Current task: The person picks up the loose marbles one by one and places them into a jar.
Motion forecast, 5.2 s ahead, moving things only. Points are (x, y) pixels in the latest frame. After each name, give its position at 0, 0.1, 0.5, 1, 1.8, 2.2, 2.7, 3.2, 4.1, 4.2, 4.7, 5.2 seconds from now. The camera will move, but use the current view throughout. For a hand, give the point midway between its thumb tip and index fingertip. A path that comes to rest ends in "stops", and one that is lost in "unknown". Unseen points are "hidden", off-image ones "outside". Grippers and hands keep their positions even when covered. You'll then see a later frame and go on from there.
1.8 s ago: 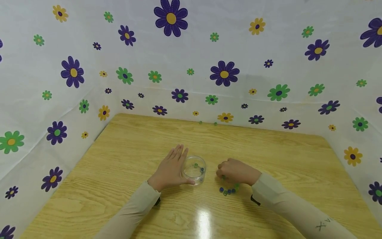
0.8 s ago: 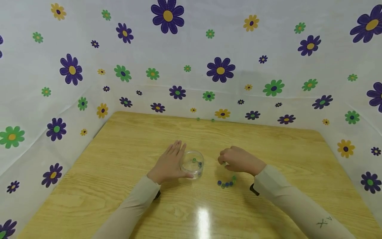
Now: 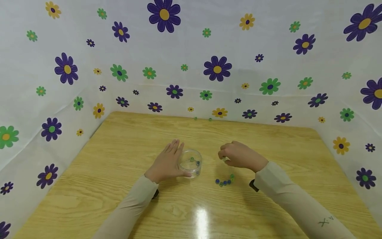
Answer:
green glass marble: (224, 159) (224, 158) (223, 155) (215, 151) (202, 153) (194, 158) (192, 160) hidden hidden hidden hidden hidden
right hand: (216, 159) (216, 159) (215, 156) (208, 153) (195, 154) (188, 158) (186, 160) (193, 158) (216, 157) (218, 158) (224, 166) (225, 169)

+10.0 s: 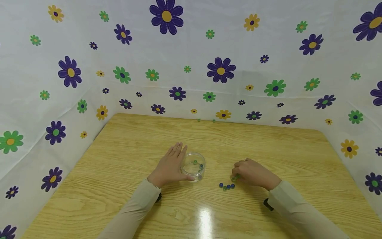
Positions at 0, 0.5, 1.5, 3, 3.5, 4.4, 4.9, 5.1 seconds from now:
green glass marble: (237, 176) (238, 176) (239, 175) (242, 161) (237, 156) (212, 152) (203, 155) (202, 156)
right hand: (228, 175) (230, 175) (231, 175) (232, 159) (227, 153) (205, 150) (196, 152) (194, 154)

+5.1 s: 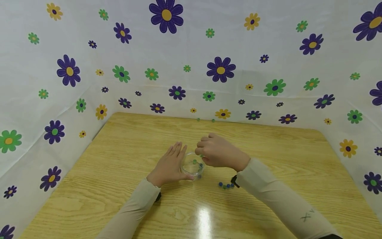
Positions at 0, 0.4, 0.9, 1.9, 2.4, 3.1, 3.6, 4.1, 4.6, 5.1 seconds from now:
green glass marble: (202, 156) (198, 159) (196, 160) (186, 164) stops
right hand: (194, 153) (192, 156) (190, 157) (198, 155) (207, 156) (217, 159) (222, 163) (225, 167) (226, 171) (225, 173)

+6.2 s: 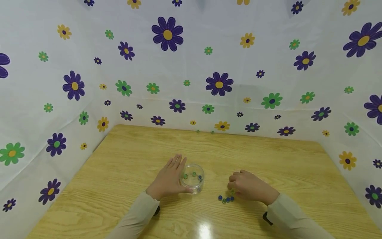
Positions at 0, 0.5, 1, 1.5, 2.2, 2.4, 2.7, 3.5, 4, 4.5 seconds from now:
green glass marble: (232, 192) (232, 193) (232, 193) (232, 192) (234, 190) (236, 188) (238, 183) (234, 169) (222, 167) (212, 168)
right hand: (225, 187) (225, 188) (225, 188) (224, 188) (228, 187) (229, 185) (230, 180) (224, 168) (213, 165) (203, 166)

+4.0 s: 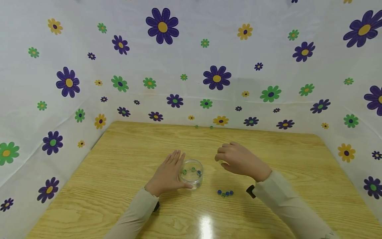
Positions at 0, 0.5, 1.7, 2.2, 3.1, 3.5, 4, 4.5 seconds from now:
green glass marble: (221, 162) (210, 164) (199, 172) (198, 173) hidden hidden hidden hidden
right hand: (212, 160) (202, 161) (192, 169) (192, 169) (203, 168) (210, 169) (218, 174) (223, 179)

